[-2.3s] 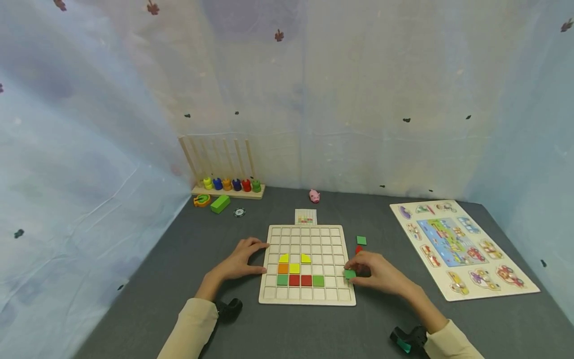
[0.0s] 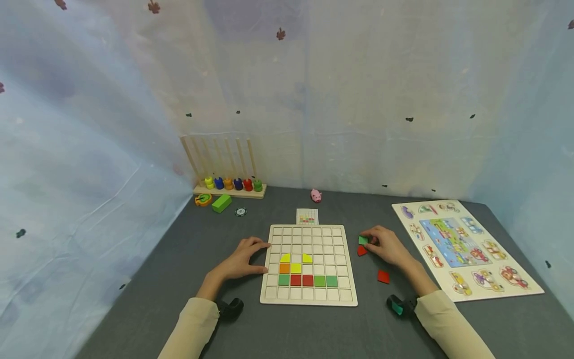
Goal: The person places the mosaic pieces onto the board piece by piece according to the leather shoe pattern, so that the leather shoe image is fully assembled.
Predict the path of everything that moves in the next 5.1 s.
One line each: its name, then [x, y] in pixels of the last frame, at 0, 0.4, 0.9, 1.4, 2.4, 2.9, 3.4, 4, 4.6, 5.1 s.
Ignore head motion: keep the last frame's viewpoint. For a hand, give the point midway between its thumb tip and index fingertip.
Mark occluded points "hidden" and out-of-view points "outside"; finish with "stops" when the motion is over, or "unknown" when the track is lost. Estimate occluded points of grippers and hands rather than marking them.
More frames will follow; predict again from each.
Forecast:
green square tile: [363, 240] [353, 239] [324, 252] [307, 269] stops
red square tile: [384, 277] [384, 277] [384, 277] [384, 277] [384, 277] [384, 277] [383, 276] [377, 271] [343, 264] [321, 270]
right hand: [360, 241] [349, 241] [321, 254] [305, 273] [326, 261] [356, 261] [373, 273] [372, 272] [338, 267] [318, 274]

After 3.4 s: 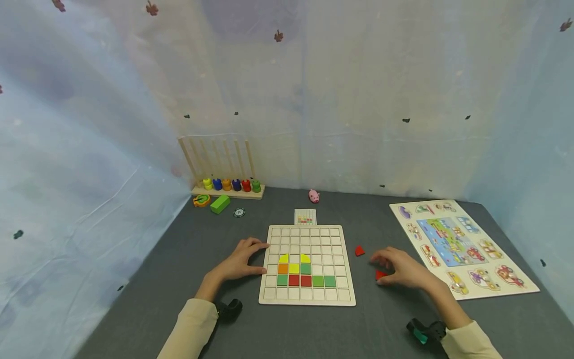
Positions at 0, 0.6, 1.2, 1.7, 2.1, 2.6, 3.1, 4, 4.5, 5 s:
red square tile: [380, 275] [375, 270] [341, 264] [319, 270] stops
red triangle tile: [360, 251] [360, 251] [360, 251] [360, 251] [360, 251] [360, 251] [358, 251] [356, 249] [328, 266] hidden
right hand: [371, 273] [369, 272] [336, 267] [316, 274] [315, 275] [320, 264] [348, 247] [350, 252] [325, 267] unknown

